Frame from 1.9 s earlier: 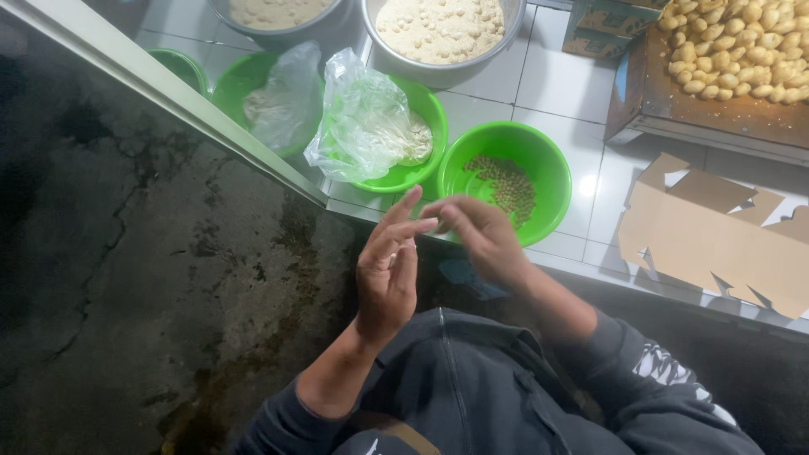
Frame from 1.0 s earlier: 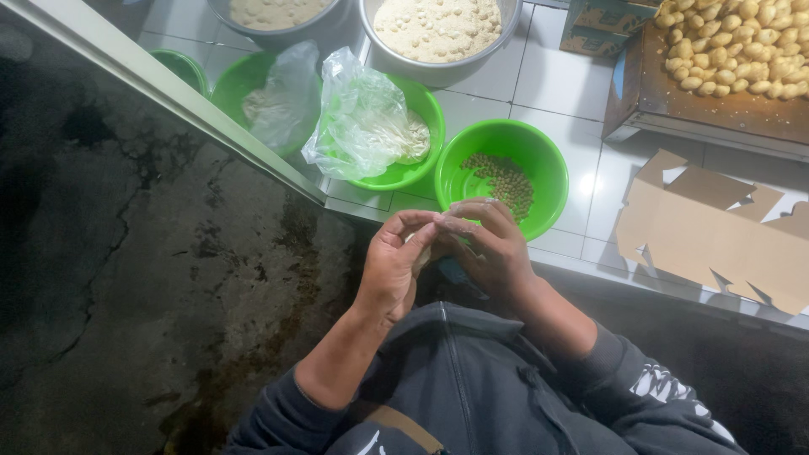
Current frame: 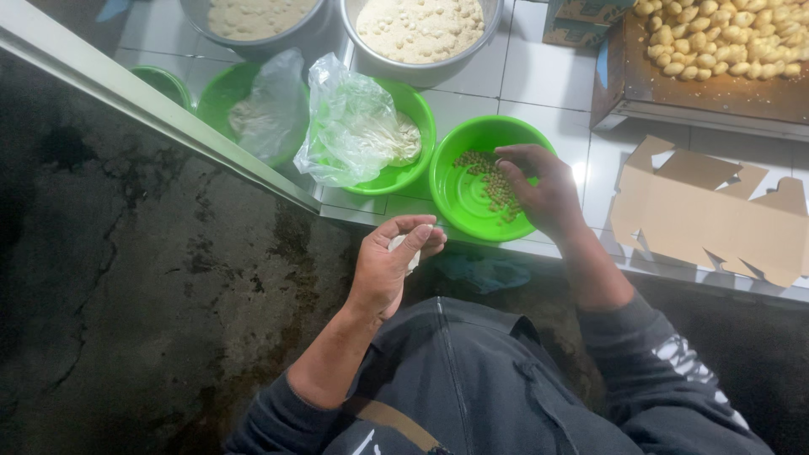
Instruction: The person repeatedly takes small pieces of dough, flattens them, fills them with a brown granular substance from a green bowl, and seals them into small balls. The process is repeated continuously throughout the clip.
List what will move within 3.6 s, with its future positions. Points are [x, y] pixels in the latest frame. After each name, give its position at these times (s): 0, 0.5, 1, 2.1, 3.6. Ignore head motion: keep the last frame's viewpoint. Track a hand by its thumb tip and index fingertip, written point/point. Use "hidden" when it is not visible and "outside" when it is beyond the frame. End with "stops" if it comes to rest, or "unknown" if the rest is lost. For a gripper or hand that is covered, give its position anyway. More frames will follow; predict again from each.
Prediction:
lump of white dough: [404, 252] [391, 253] [388, 248] [367, 258] [368, 109]
small dough piece: [436, 229] [424, 225] [412, 221] [387, 231] hidden
left hand: [422, 230]/[432, 221] [419, 241]/[426, 228] [401, 223]/[411, 203] [380, 227]/[400, 223] [380, 90]/[395, 99]
right hand: [503, 170]/[502, 156] [483, 192]/[486, 186] [472, 185]/[474, 179] [383, 235]/[385, 218] [467, 77]/[468, 84]

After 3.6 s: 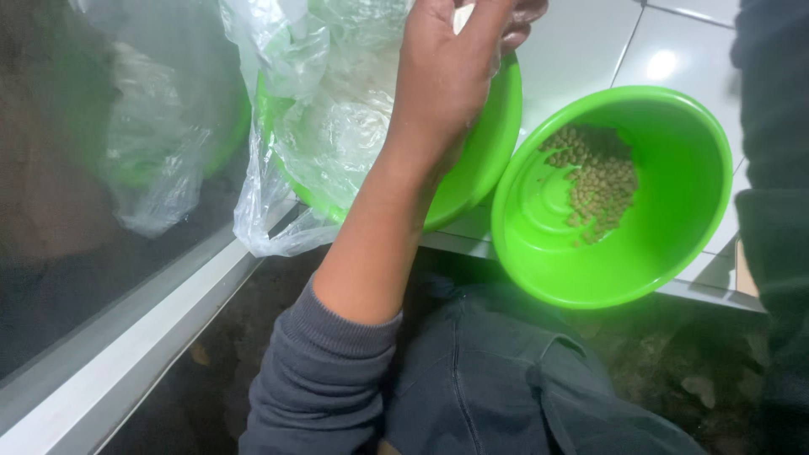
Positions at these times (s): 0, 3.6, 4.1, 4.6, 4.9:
lump of white dough: [465, 16] [370, 354] [376, 359] [396, 427] [410, 449]
left hand: outside [368, 316]/[389, 306] [370, 323]/[394, 312] [424, 415]/[438, 386] [426, 438]/[437, 420]

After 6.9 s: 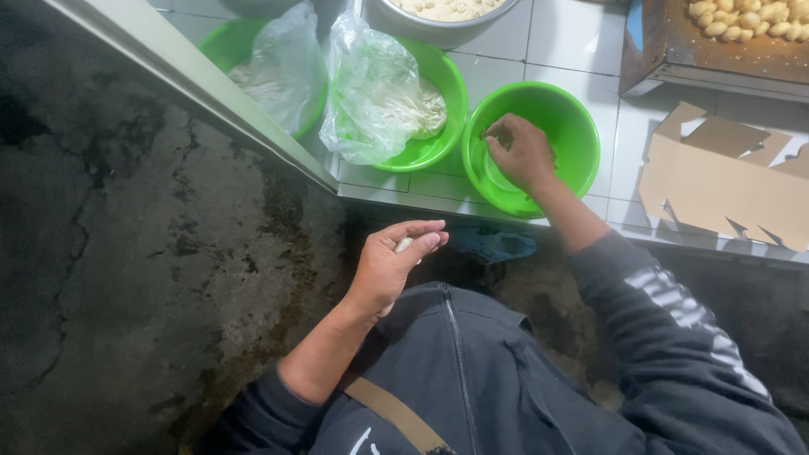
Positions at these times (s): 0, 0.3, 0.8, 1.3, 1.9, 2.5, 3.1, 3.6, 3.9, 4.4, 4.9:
lump of white dough: [404, 245] [419, 246] [427, 261] [430, 267] [437, 263] [418, 220] [418, 227] [414, 228] [416, 225] [419, 229] [420, 237]
left hand: [434, 239]/[442, 224] [437, 227]/[447, 208] [439, 227]/[448, 220] [439, 234]/[463, 221] [448, 231]/[472, 210] [413, 192]/[440, 189] [439, 211]/[445, 207] [435, 206]/[448, 194] [444, 220]/[455, 204] [433, 206]/[443, 183] [433, 208]/[447, 201]
right hand: [488, 144]/[491, 137] [451, 225]/[454, 208] [451, 242]/[459, 221] [453, 247]/[457, 229] [491, 154]/[497, 121] [453, 214]/[447, 197] [462, 223]/[461, 200] [485, 192]/[483, 162] [532, 154]/[542, 133] [533, 157]/[533, 150] [516, 159]/[520, 151]

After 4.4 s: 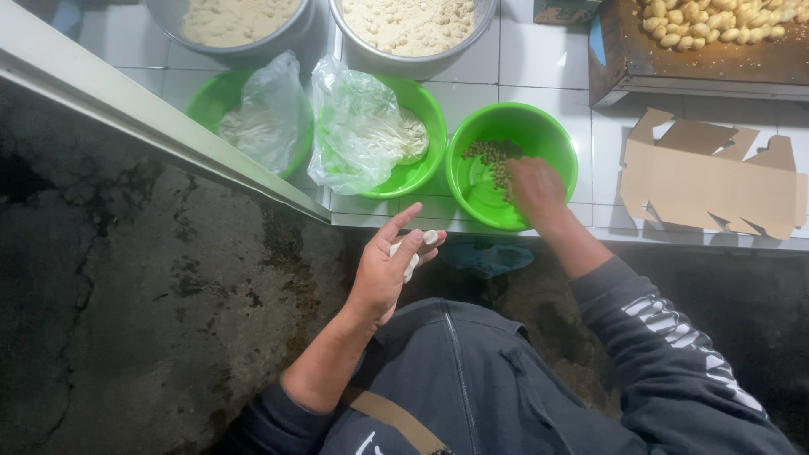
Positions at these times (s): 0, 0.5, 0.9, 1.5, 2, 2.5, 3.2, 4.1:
lump of white dough: [404, 259] [407, 267] [408, 265] [414, 270] [412, 267] [419, 276] [401, 245] [410, 269]
small dough piece: [430, 236] [431, 242] [428, 237] [425, 236] [422, 235] [451, 259] hidden hidden
left hand: [415, 236]/[424, 214] [417, 238]/[430, 230] [424, 244]/[430, 228] [429, 245]/[438, 238] [411, 233]/[420, 222] [415, 239]/[444, 233] [422, 237]/[420, 215] [420, 236]/[425, 234]
right hand: [513, 179]/[512, 173] [496, 183]/[499, 175] [436, 246]/[436, 235] [441, 261]/[439, 240] [436, 266]/[428, 257] [438, 257]/[443, 235] [426, 249]/[423, 237] [455, 240]/[446, 224]

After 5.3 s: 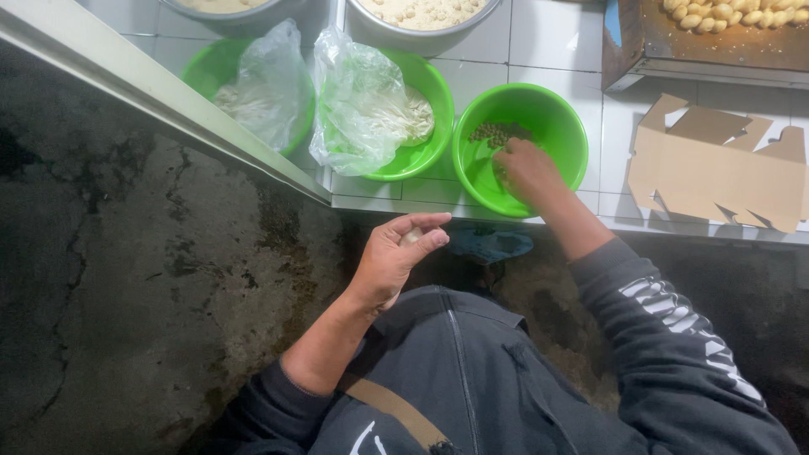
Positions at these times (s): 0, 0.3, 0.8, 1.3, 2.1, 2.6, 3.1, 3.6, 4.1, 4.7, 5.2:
lump of white dough: [411, 236] [413, 246] [418, 247] [426, 256] [428, 259] [410, 242] [416, 226] [411, 228] [412, 231] [412, 234] [413, 246]
small dough piece: hidden hidden hidden hidden hidden hidden [449, 204] [440, 207] hidden hidden [440, 222]
left hand: [440, 237]/[448, 223] [428, 222]/[439, 205] [432, 224]/[443, 211] [436, 223]/[442, 218] [437, 228]/[453, 208] [430, 223]/[450, 204] [412, 197]/[441, 192] [432, 215]/[434, 207] [434, 222]/[446, 205] [443, 234]/[449, 220] [428, 221]/[439, 203]
right hand: [501, 175]/[499, 166] [505, 175]/[509, 166] [460, 213]/[458, 200] [452, 239]/[457, 219] [452, 245]/[447, 220] [469, 172]/[455, 158] [455, 208]/[446, 192] [454, 225]/[450, 205] [458, 228]/[453, 209] [528, 173]/[534, 167] [495, 178]/[499, 170]

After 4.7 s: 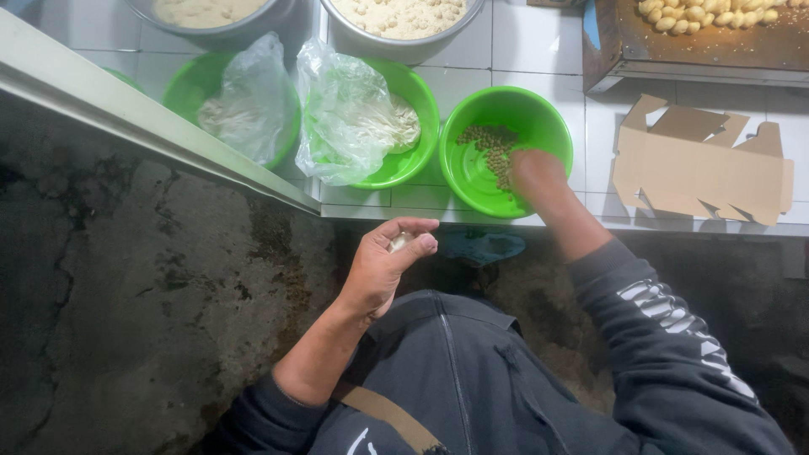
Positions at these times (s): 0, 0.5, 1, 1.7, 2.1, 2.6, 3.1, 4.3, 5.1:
lump of white dough: [398, 243] [400, 255] [402, 253] [414, 262] [409, 254] [406, 256] [395, 220] [402, 241] [404, 257]
left hand: [429, 242]/[434, 227] [413, 229]/[424, 210] [416, 229]/[428, 216] [423, 230]/[440, 219] [421, 231]/[434, 211] [421, 234]/[437, 206] [404, 207]/[415, 192] [424, 231]/[436, 219] [421, 234]/[432, 218]
right hand: [514, 174]/[520, 168] [480, 182]/[484, 174] [433, 230]/[426, 214] [435, 240]/[436, 224] [438, 243]/[430, 223] [482, 144]/[488, 108] [423, 222]/[421, 207] [448, 225]/[443, 215] [492, 171]/[495, 162]

